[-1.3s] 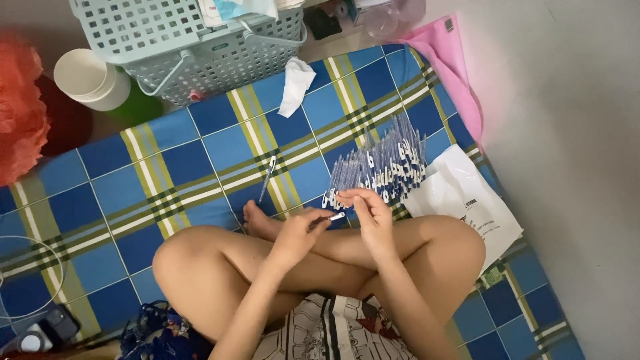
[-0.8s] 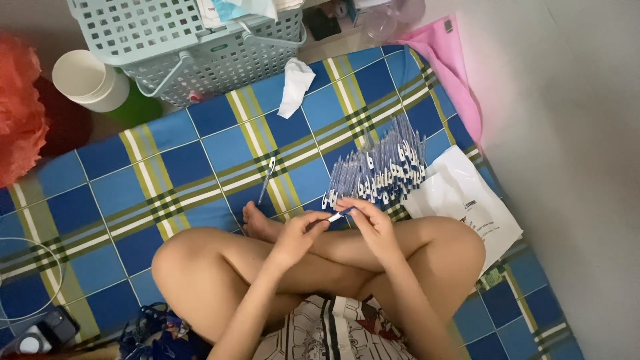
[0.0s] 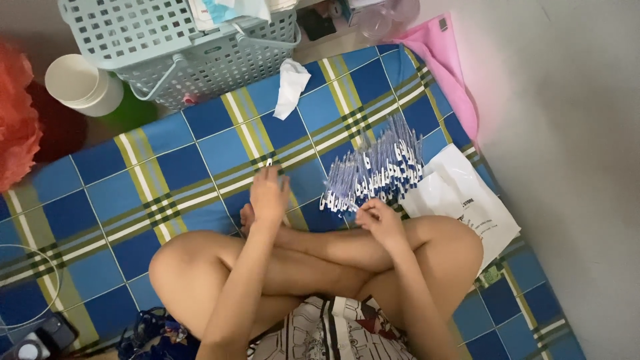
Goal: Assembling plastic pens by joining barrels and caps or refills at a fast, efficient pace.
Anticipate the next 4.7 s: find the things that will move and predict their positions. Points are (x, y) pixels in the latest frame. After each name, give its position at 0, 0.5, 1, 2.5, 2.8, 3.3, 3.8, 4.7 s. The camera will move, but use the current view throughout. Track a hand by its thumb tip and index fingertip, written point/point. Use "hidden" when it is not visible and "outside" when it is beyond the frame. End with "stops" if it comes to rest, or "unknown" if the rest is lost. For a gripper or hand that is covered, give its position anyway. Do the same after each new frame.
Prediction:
blue pen with white clip: (267, 170) (271, 177) (288, 184) (313, 213) (312, 208) (281, 204) (293, 220) (299, 219)
left hand: (287, 178)/(281, 167) (276, 175)/(272, 170) (294, 185)/(290, 172) (323, 210)/(325, 204) (317, 199)/(319, 203) (298, 198)/(304, 194) (304, 208)/(310, 204) (314, 213)/(319, 206)
right hand: (358, 212)/(360, 208) (368, 200)/(370, 197) (357, 200)/(361, 199) (360, 193)/(357, 192) (336, 202)/(327, 202) (351, 199)/(346, 194) (363, 190)/(355, 193) (354, 196)/(339, 187)

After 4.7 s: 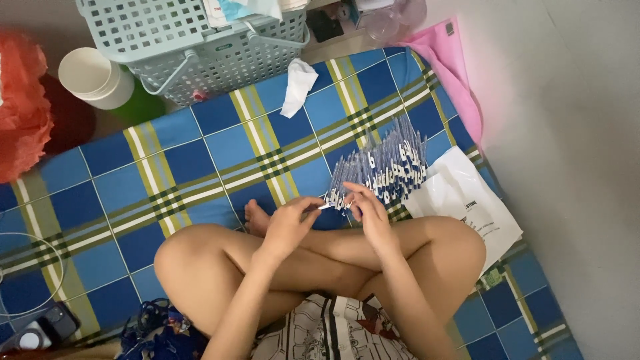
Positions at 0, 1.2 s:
blue pen with white clip: (310, 209) (328, 216)
left hand: (319, 210)/(324, 204) (330, 219)/(336, 215)
right hand: (359, 194)/(345, 185) (342, 211)/(353, 248)

